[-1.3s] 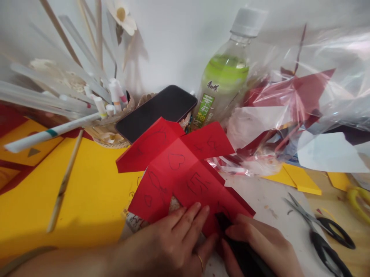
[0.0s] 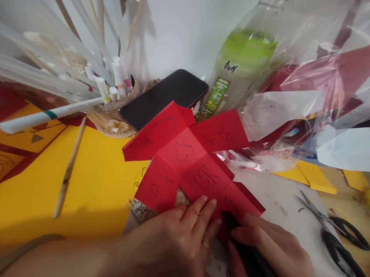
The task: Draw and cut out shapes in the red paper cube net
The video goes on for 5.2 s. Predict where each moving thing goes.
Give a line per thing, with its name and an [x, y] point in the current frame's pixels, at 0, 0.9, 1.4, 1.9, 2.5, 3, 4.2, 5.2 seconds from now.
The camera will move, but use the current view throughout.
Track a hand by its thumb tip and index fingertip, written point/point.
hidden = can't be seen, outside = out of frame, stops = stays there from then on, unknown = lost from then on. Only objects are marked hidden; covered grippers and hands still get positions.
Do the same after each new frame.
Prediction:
red paper cube net: [190, 162] [189, 161] [188, 161] [189, 160] [193, 159] [217, 153] [217, 155] [216, 152]
black craft knife: [246, 251] [253, 256] [258, 259] [268, 261] outside outside outside outside
left hand: [213, 243]/[218, 218] [210, 240]/[219, 218] [209, 242]/[218, 220] [209, 243]/[219, 220] [207, 239]/[220, 220] [204, 227]/[216, 219] [204, 225]/[215, 218] [200, 230]/[215, 228]
right hand: [239, 233]/[236, 248] [239, 236]/[239, 249] [244, 243]/[243, 253] [245, 234]/[245, 248] [250, 237]/[245, 246] [240, 234]/[238, 231] [236, 233]/[244, 239] [235, 236]/[238, 248]

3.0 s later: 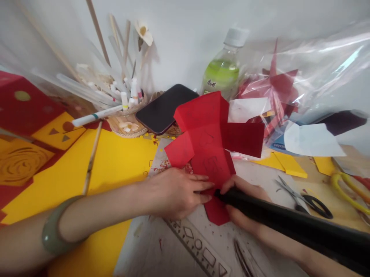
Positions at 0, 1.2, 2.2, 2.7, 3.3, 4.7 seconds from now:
black craft knife: [292, 225] [265, 235] [252, 235] [251, 237] [266, 239] [276, 243]
left hand: [201, 202]/[210, 198] [201, 201]/[209, 197] [198, 206]/[210, 205] stops
right hand: [228, 204]/[225, 200] [225, 205]/[230, 205] [225, 207]/[225, 211] [226, 208]/[227, 215] [228, 206]/[228, 210] [230, 209]/[234, 220]

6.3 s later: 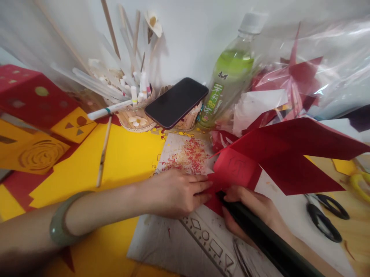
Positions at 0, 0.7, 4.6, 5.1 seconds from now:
red paper cube net: [257, 155] [257, 156] [297, 220] [311, 203]
black craft knife: [269, 242] [273, 244] outside [337, 228]
left hand: [200, 199]/[208, 196] [200, 198]/[208, 196] [195, 192]/[217, 199] [196, 189]/[214, 197]
right hand: [226, 206]/[229, 206] [230, 208]/[233, 212] [312, 218]/[301, 205] [233, 185]/[236, 186]

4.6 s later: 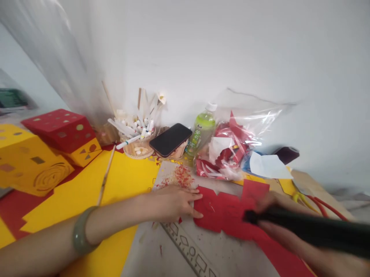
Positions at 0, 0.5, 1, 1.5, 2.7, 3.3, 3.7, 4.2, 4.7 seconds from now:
red paper cube net: [251, 225] [257, 210] [257, 213] [255, 216] [254, 216] [253, 214] [250, 213] stops
black craft knife: [312, 229] [266, 222] [250, 230] [240, 229] [243, 227] [245, 226] [228, 236] [228, 236] [230, 231]
left hand: [182, 211]/[199, 217] [182, 210]/[197, 216] [182, 210]/[197, 215] [183, 212]/[197, 215] [185, 208]/[199, 204] [186, 206]/[199, 202] [190, 205]/[200, 200] stops
right hand: [251, 215]/[247, 208] [210, 202]/[212, 203] [208, 204]/[210, 204] [207, 206]/[209, 204] [208, 205]/[209, 205] [207, 204]/[210, 205] [207, 214]/[209, 217] [208, 217]/[210, 218] [208, 212]/[210, 214]

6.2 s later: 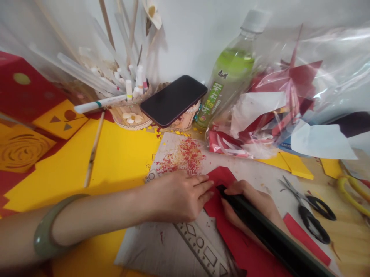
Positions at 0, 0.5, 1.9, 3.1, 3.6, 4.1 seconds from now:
red paper cube net: [251, 246] [246, 242] [249, 241] [266, 245] [273, 204] [280, 166]
black craft knife: [272, 237] [267, 235] [280, 238] [326, 220] hidden hidden
left hand: [203, 198]/[211, 192] [202, 198]/[211, 192] [201, 197]/[211, 192] [196, 196]/[209, 194] unknown
right hand: [225, 199]/[228, 198] [225, 199]/[229, 201] [228, 199]/[233, 211] [244, 197]/[249, 197] outside [362, 275]/[364, 253]

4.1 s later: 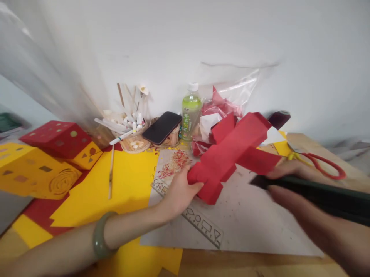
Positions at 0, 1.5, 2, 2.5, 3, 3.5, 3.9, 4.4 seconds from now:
red paper cube net: [231, 152] [230, 166] [232, 167] [231, 167] [234, 168] [211, 152] [203, 155] [192, 163]
black craft knife: [315, 196] [248, 193] [244, 195] [247, 198] [260, 207] [266, 184] [261, 180] [256, 182]
left hand: [200, 179]/[202, 168] [198, 192]/[203, 187] [198, 194]/[203, 187] [197, 191]/[201, 188] [210, 170]/[205, 169] [192, 174]/[192, 177] [197, 180]/[182, 196] [196, 204]/[203, 194]
right hand: [252, 183]/[255, 176] [212, 185]/[213, 183] [211, 187]/[212, 184] [211, 186]/[212, 184] [212, 187]/[212, 188] [212, 177]/[214, 176] [208, 173]/[209, 171] [211, 175]/[213, 174]

